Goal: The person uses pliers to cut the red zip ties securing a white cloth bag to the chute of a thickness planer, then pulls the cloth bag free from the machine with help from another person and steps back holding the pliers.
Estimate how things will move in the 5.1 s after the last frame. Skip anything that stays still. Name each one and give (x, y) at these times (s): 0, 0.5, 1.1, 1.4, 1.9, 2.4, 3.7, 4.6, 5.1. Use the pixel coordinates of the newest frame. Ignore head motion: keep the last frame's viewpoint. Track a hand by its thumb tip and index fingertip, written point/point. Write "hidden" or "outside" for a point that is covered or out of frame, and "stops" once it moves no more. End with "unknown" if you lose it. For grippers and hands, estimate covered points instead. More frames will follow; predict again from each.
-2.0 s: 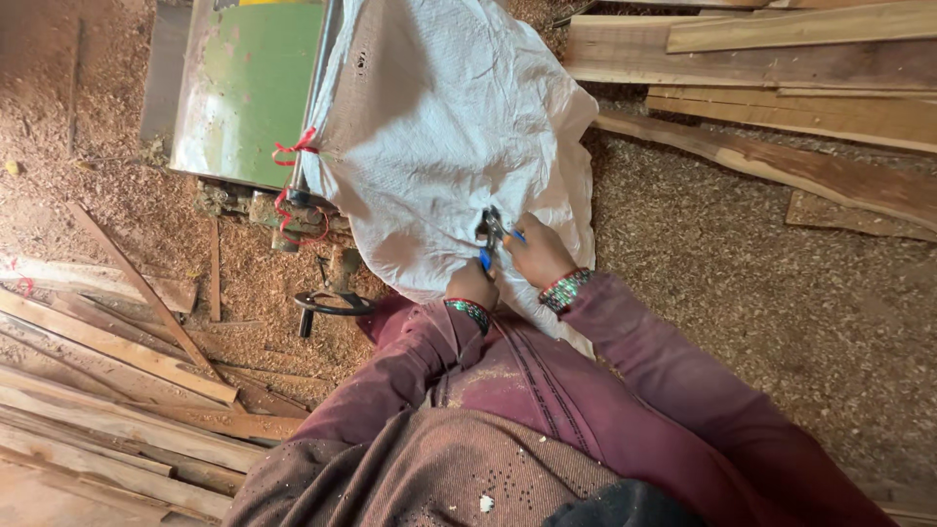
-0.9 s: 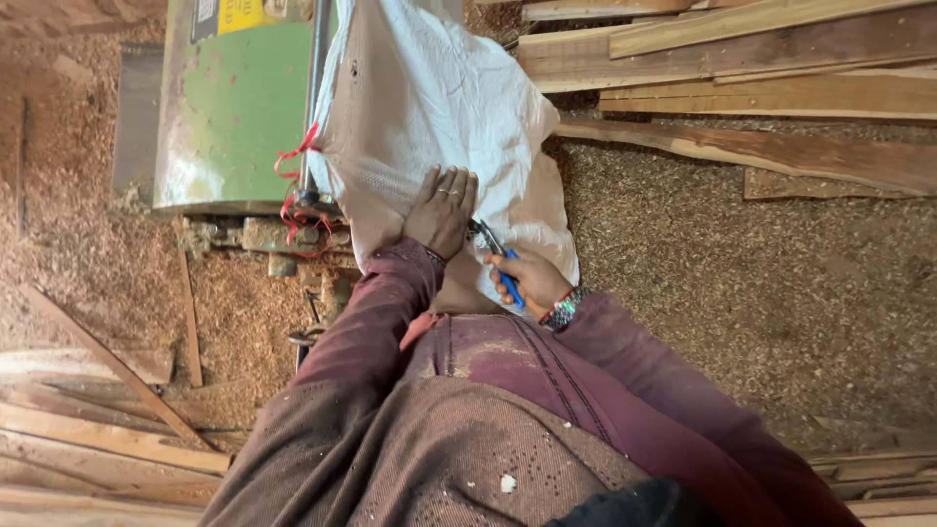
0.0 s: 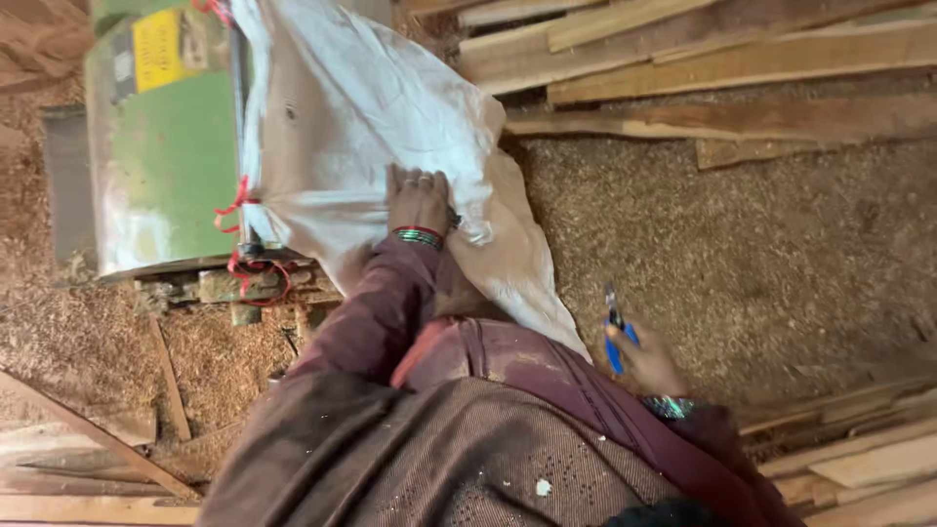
blue-handled pliers: (616, 328) (496, 270) (459, 269) (455, 255) (460, 255) (469, 265) (661, 330) (476, 278) (492, 229)
white woven sack: (395, 161) (386, 165) (398, 189) (404, 187) (398, 180) (396, 176) (388, 171) (390, 193) (391, 185)
left hand: (444, 201)/(440, 186) (438, 265)/(451, 225) (440, 292)/(445, 280) (441, 293)/(444, 267) (456, 303)/(453, 284) (459, 307)/(448, 287) (458, 197)/(463, 195) (460, 304)/(461, 285) (467, 292)/(466, 255)
right hand: (611, 332)/(605, 321) (514, 290)/(496, 280) (478, 275)/(472, 278) (470, 249)/(469, 257) (461, 249)/(466, 254) (467, 274)/(463, 271) (653, 331)/(642, 324) (493, 289)/(494, 293) (501, 229)/(509, 239)

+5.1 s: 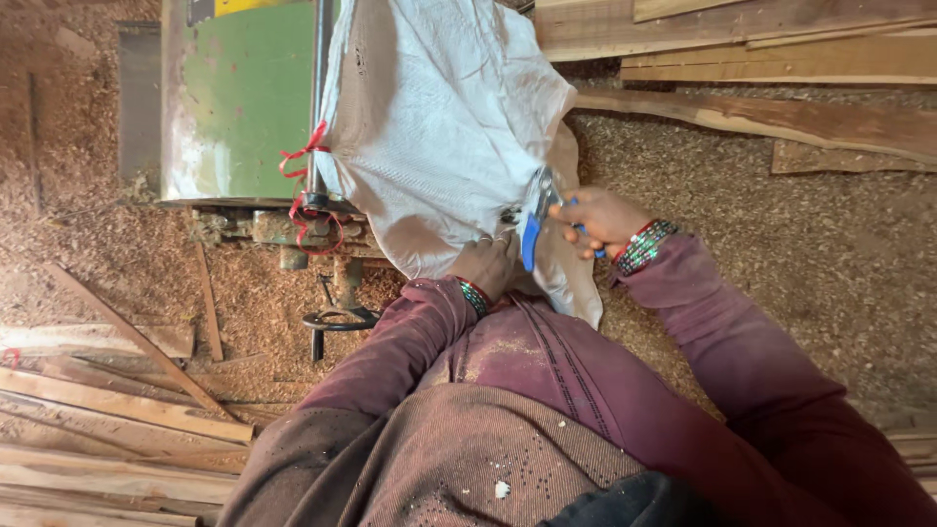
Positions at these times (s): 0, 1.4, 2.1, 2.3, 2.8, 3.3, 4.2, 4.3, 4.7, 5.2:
blue-handled pliers: (545, 208) (523, 235) (557, 234) (561, 265) (674, 295) (520, 161) (579, 157) (558, 173) (545, 181) (535, 206)
white woven sack: (447, 146) (448, 137) (443, 131) (433, 124) (447, 128) (447, 127) (448, 141) (437, 140) (437, 135) (440, 148)
left hand: (506, 268)/(511, 230) (507, 286)/(511, 263) (534, 218)/(571, 169) (505, 180)/(509, 177) (503, 194)/(511, 175) (507, 253)/(519, 234) (510, 223)/(514, 205) (514, 233)/(518, 206) (513, 236)/(520, 215) (515, 262)/(519, 257)
right hand: (554, 210)/(560, 221) (519, 244)/(519, 230) (554, 256)/(553, 244) (562, 288)/(564, 277) (653, 298)/(656, 284) (524, 178)/(539, 143) (547, 174)/(567, 147) (534, 192)/(562, 164) (532, 201)/(554, 181) (526, 227)/(545, 205)

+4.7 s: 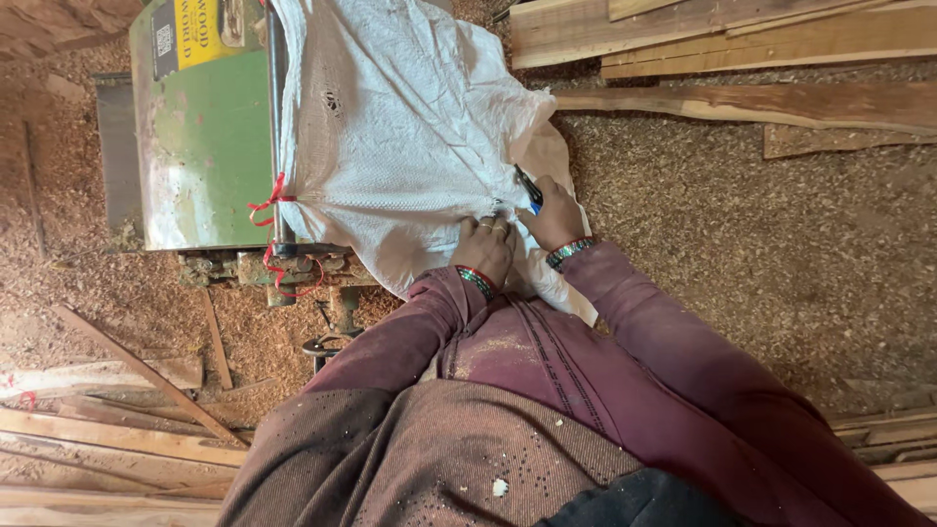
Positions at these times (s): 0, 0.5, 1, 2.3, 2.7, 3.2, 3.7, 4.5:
blue-handled pliers: (530, 190) (523, 216) (515, 213) (556, 227) (560, 252) (520, 249) (507, 240) (511, 219)
white woven sack: (417, 154) (422, 166) (420, 169) (418, 165) (421, 154) (431, 155) (431, 147) (433, 142)
left hand: (502, 249)/(507, 226) (505, 275)/(509, 269) (499, 287)/(493, 284) (507, 282)/(517, 270) (503, 268)/(509, 252) (508, 261)/(509, 233) (494, 245)/(499, 228) (495, 247)/(501, 231)
right hand: (519, 212)/(539, 190) (515, 238)/(532, 214) (513, 228)/(524, 211) (541, 238)/(551, 227) (557, 266)/(547, 244) (520, 256)/(518, 255) (511, 242)/(515, 244) (512, 224)/(521, 221)

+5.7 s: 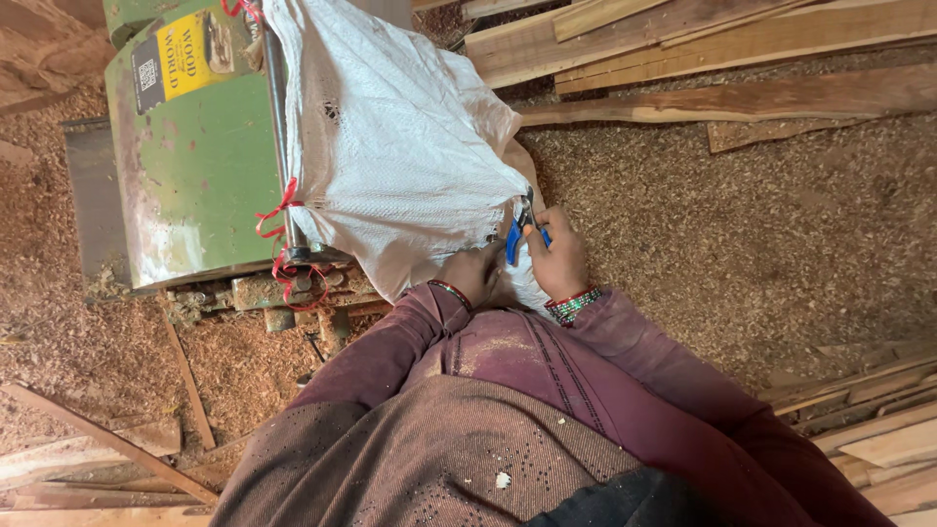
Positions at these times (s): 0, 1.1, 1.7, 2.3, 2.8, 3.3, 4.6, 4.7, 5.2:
blue-handled pliers: (524, 221) (514, 239) (518, 247) (502, 259) (446, 260) (72, 276) hidden hidden hidden
white woven sack: (410, 168) (414, 165) (417, 168) (422, 151) stops
left hand: (496, 271)/(504, 240) (496, 273)/(497, 252) (497, 277)/(501, 262) (488, 254)/(486, 227) (437, 255)/(447, 251) (53, 282)/(76, 283) (111, 205)/(100, 202) (154, 243)/(144, 239) (254, 251)/(253, 253)
right hand: (528, 228)/(539, 221) (515, 253)/(525, 240) (519, 263)/(530, 251) (512, 275)/(513, 264) (470, 292)/(462, 256) (653, 94)/(652, 100) (831, 129)/(830, 127) (859, 119)/(864, 116) (887, 38)/(913, 3)

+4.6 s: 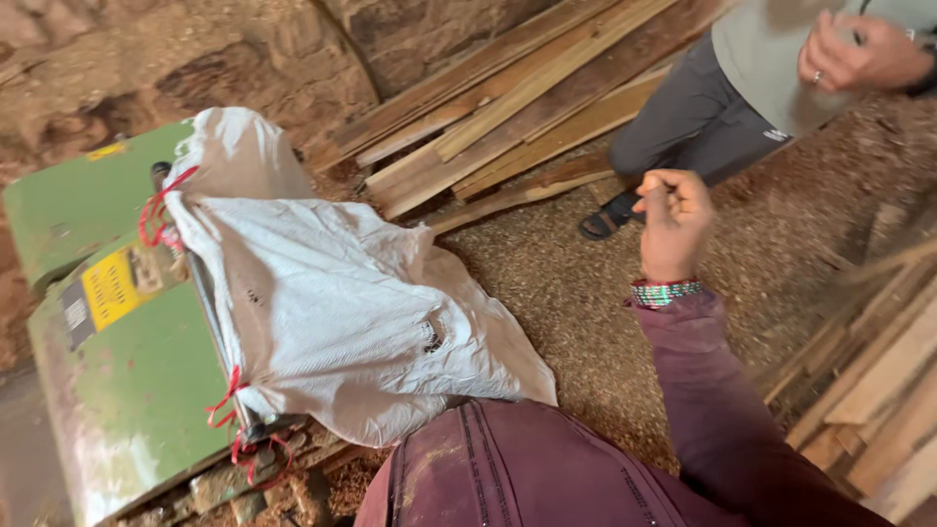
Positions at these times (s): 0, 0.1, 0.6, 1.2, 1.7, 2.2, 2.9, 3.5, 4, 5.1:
small blue saw blade: hidden hidden hidden hidden hidden hidden hidden (167, 332) (157, 290) (441, 406)
left hand: (30, 458)/(16, 460) (83, 483)/(72, 482) (197, 451)/(197, 454) (246, 433)/(244, 433) (181, 376)/(161, 360) (197, 357)/(189, 355) (97, 415)/(96, 408) (113, 429)/(113, 427) (173, 328)/(153, 340) (400, 398)/(393, 391)
right hand: (652, 181)/(651, 180) (667, 169)/(669, 166) (658, 113)/(659, 91) (479, 306)/(469, 295) (431, 414)/(419, 405) (467, 387)/(462, 378) (452, 376)/(446, 366) (429, 375)/(422, 366) (441, 374)/(433, 365) (475, 411)/(446, 384)

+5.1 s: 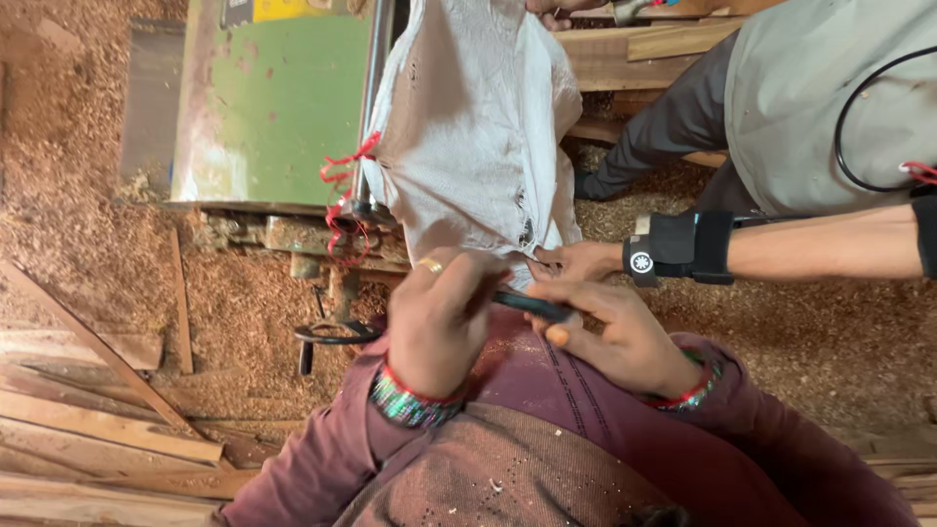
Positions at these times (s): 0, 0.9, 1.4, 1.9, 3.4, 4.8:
small blue saw blade: (527, 305) (534, 200) (536, 186) (541, 176) (527, 186) (545, 161)
left hand: (497, 272)/(497, 262) (562, 241)/(528, 212) (537, 231)/(531, 214) (540, 237)/(535, 218) (496, 199)/(519, 210) (523, 203)/(543, 209)
right hand: (552, 328)/(537, 286) (552, 196)/(559, 194) (554, 181)/(557, 183) (549, 175)/(560, 179) (535, 179)/(543, 186) (551, 148)/(557, 151)

